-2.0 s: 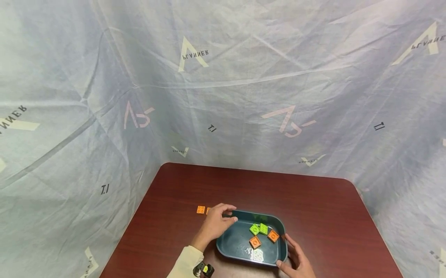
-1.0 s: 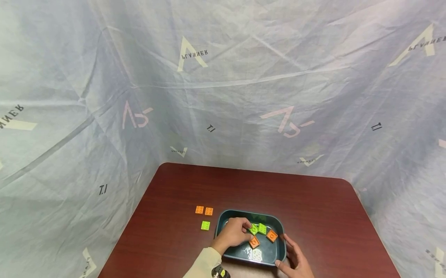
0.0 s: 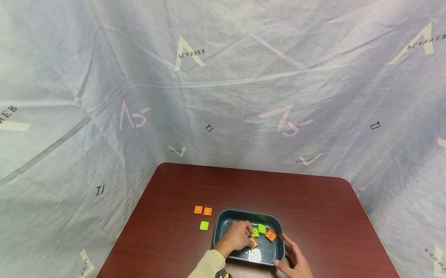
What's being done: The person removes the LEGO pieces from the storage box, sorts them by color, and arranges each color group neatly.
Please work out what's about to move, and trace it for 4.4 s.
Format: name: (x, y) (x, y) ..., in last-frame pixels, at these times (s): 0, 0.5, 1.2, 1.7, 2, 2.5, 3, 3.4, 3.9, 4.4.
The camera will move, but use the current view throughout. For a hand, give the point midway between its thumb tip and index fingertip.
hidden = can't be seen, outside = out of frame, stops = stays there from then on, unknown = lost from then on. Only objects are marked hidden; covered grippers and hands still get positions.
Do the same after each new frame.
orange square LEGO piece: (254, 242) (252, 243) (252, 236) (248, 226) (248, 224) (241, 219) (232, 212) (220, 207) (207, 206) (197, 205)
left hand: (254, 241) (254, 243) (254, 237) (253, 228) (252, 225) (243, 219) (232, 214) (220, 208) (209, 208) (197, 206)

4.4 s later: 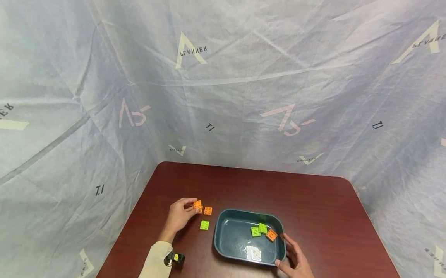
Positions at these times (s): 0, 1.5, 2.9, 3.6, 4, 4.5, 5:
left hand: (197, 206) (189, 207) (198, 201) (220, 204) (229, 208) (244, 221) (257, 237)

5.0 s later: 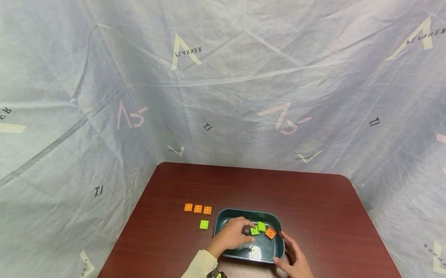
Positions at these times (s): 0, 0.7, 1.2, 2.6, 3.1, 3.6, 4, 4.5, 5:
green square LEGO piece: hidden (254, 253) (257, 254) (257, 253) (257, 241) (250, 231) (244, 225) (229, 215) (216, 211)
left hand: (256, 235) (261, 250) (260, 254) (259, 254) (258, 242) (253, 235) (247, 227) (232, 216) (218, 212)

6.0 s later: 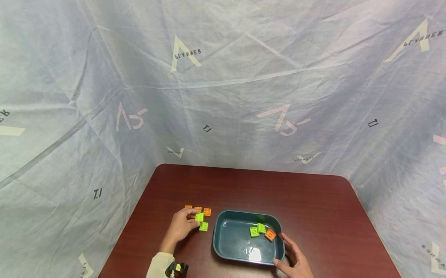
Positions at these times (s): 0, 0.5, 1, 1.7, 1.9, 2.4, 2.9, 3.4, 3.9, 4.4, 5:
green square LEGO piece: (199, 217) (196, 221) (194, 224) stops
left hand: (200, 218) (196, 222) (195, 225) (195, 226) (195, 226) (197, 217) (207, 208) (222, 210) (235, 215) (249, 218) (257, 226)

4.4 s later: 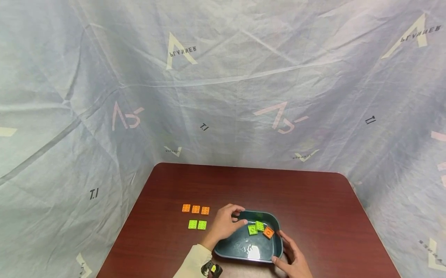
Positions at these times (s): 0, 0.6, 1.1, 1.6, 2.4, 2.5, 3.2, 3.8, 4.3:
green square LEGO piece: (252, 229) (252, 229) (253, 228) (253, 230) (252, 226) (250, 224) (246, 218) (239, 215) (233, 215)
left hand: (247, 217) (255, 225) (257, 229) (257, 232) (257, 228) (256, 226) (249, 220) (242, 217) (236, 218)

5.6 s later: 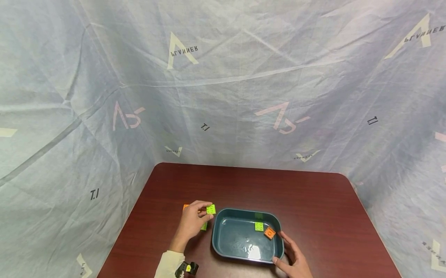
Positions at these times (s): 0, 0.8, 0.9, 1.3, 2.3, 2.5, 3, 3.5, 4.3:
green square LEGO piece: (211, 209) (194, 211) (191, 213) (186, 218) (183, 223) (183, 223) (183, 223) (184, 224) hidden
left hand: (213, 210) (195, 212) (192, 214) (187, 218) (185, 224) (185, 224) (185, 223) (186, 216) (207, 207)

